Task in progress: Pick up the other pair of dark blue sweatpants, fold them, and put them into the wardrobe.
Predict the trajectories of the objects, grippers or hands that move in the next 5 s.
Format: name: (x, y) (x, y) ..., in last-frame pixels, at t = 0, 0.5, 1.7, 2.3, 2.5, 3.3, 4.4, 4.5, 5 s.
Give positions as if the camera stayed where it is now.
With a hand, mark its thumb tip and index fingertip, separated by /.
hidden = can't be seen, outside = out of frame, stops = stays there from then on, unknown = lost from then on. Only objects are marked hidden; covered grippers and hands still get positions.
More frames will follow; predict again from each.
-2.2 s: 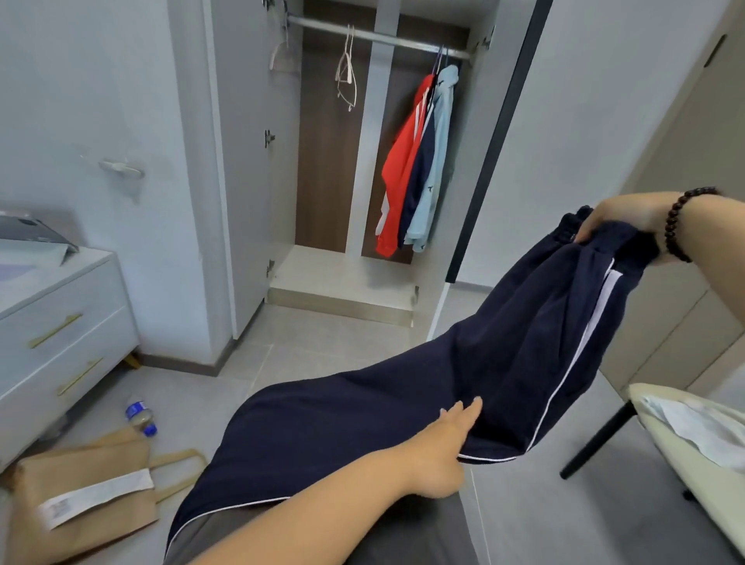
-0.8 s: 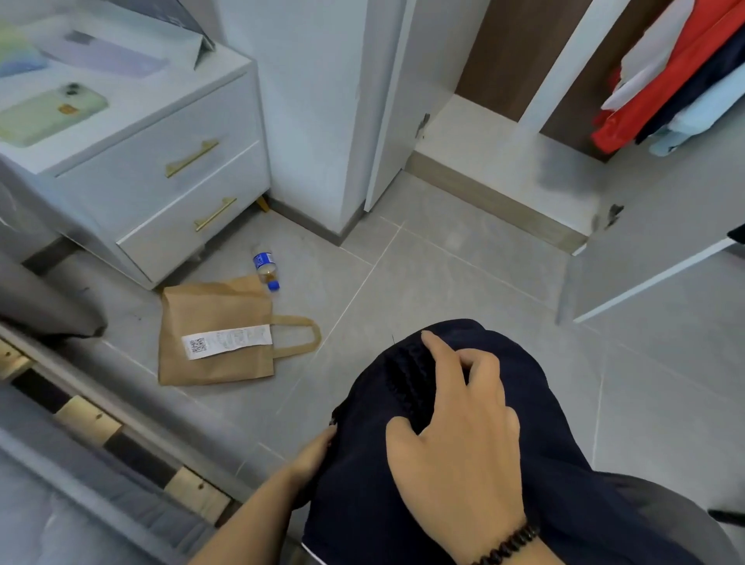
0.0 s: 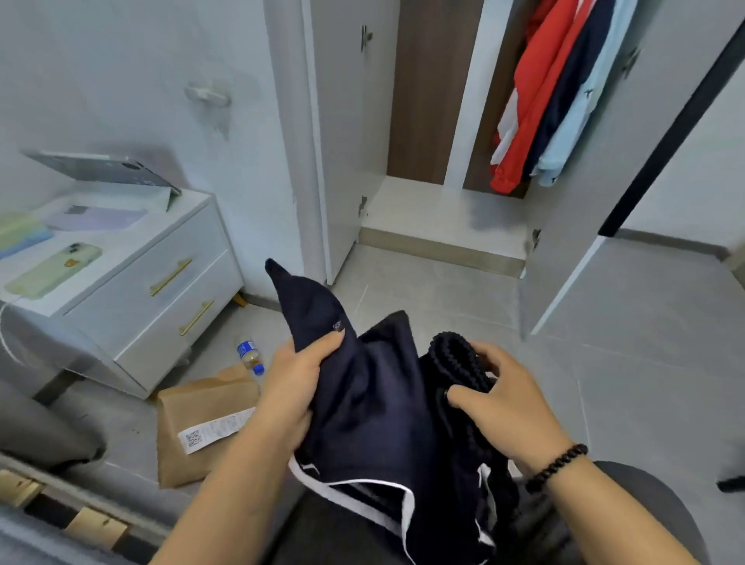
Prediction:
dark blue sweatpants with white stripes: (396, 419) (590, 503) outside outside outside outside (566, 258) (565, 391) (552, 530)
left hand: (347, 331)/(348, 328) (546, 422)/(549, 425) (527, 459)/(517, 475) (573, 518)/(586, 480) outside/(594, 482) outside/(546, 431) (553, 358)/(654, 205) (615, 530)/(739, 420) (569, 555)/(551, 479)
right hand: (444, 392)/(445, 348) (705, 485)/(733, 396) outside/(547, 487) (570, 503)/(580, 456) (562, 500)/(572, 450) (544, 492)/(552, 450) outside outside outside

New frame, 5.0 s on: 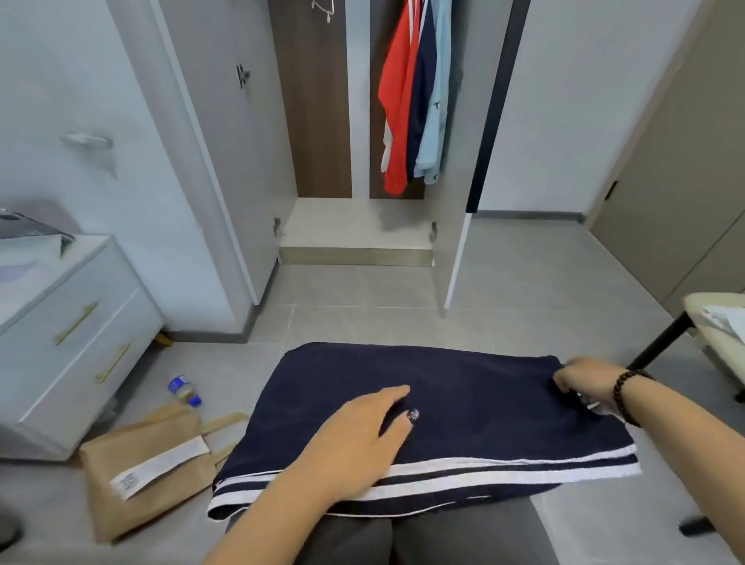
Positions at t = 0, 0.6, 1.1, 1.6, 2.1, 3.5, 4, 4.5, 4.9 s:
dark blue sweatpants with white stripes: (425, 419) (402, 411) (385, 405) (275, 401) (352, 396) (401, 388) (390, 336) (368, 209) (345, 48)
left hand: (416, 415)/(410, 377) (274, 397)/(279, 419) (225, 377)/(239, 373) (135, 320)/(145, 326) (402, 350)/(406, 354) (359, 390)/(361, 388) (359, 307)/(362, 292) (357, 201)/(379, 194) (322, 35)/(344, 32)
right hand: (569, 391)/(569, 393) (304, 409)/(315, 371) (315, 395)/(337, 353) (288, 412)/(309, 363) (411, 323)/(384, 345) (457, 371)/(452, 363) (442, 357)/(445, 347) (397, 209)/(385, 169) (367, 38)/(373, 33)

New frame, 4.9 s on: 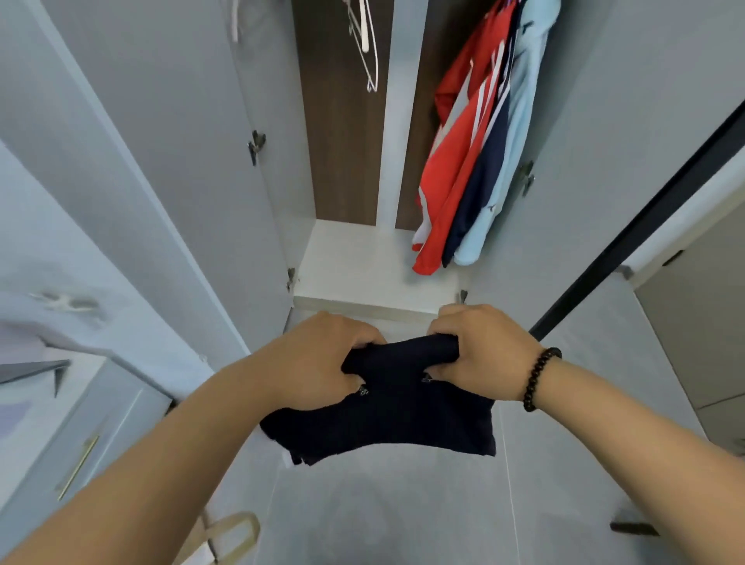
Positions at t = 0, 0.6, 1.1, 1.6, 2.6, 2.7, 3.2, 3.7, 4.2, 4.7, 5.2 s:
dark blue sweatpants with white stripes: (390, 405) (402, 122) outside outside outside outside outside outside outside outside outside
left hand: (360, 377)/(391, 363) (253, 56)/outside outside outside outside outside outside outside outside outside outside
right hand: (423, 367)/(433, 361) outside outside outside outside outside outside outside outside outside outside

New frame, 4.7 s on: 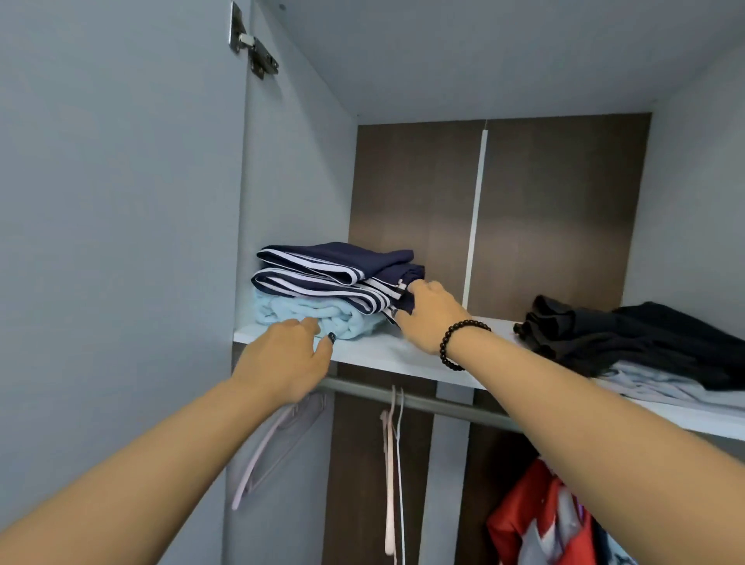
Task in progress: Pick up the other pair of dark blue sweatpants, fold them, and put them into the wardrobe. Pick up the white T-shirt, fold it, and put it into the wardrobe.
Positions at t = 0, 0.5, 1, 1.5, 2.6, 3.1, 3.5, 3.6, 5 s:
left hand: (327, 331)/(317, 328) (345, 389)/(329, 394) outside unknown
right hand: (398, 307)/(407, 293) (477, 403)/(497, 355) outside unknown

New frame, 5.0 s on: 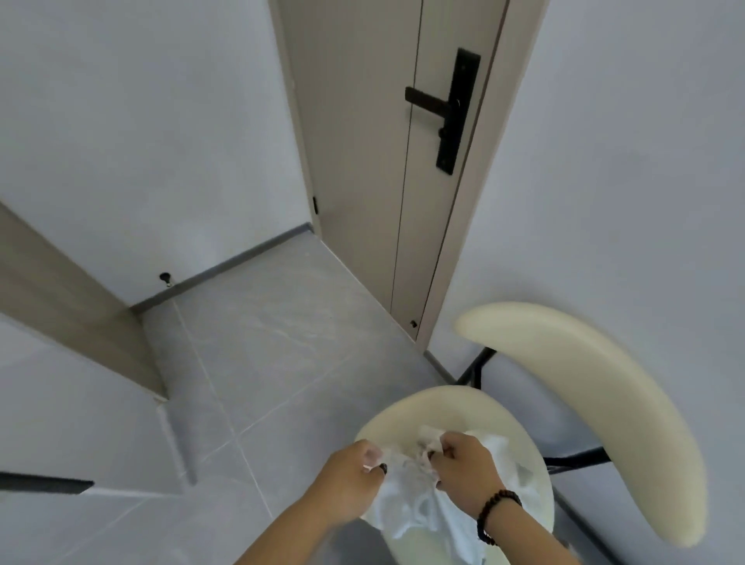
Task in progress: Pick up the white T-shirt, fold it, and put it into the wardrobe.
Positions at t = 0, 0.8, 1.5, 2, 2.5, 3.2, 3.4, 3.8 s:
white T-shirt: (425, 495) outside outside outside outside outside outside hidden
left hand: (381, 463)/(382, 453) outside unknown
right hand: (440, 458)/(452, 458) outside unknown

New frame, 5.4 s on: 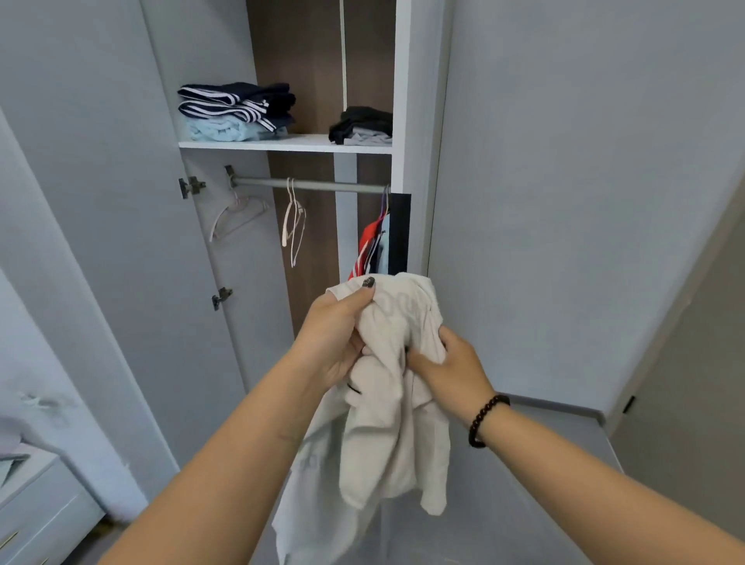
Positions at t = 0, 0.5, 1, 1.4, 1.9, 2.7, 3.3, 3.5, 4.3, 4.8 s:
white T-shirt: (378, 402) (403, 397) (357, 429) (274, 462) (119, 511) outside outside outside (113, 405) (67, 483)
left hand: (373, 291)/(384, 290) (362, 353)/(338, 276) (288, 336)/(292, 353) (236, 356)/(208, 376) outside/(43, 438) outside outside outside (56, 449)/(52, 456) outside

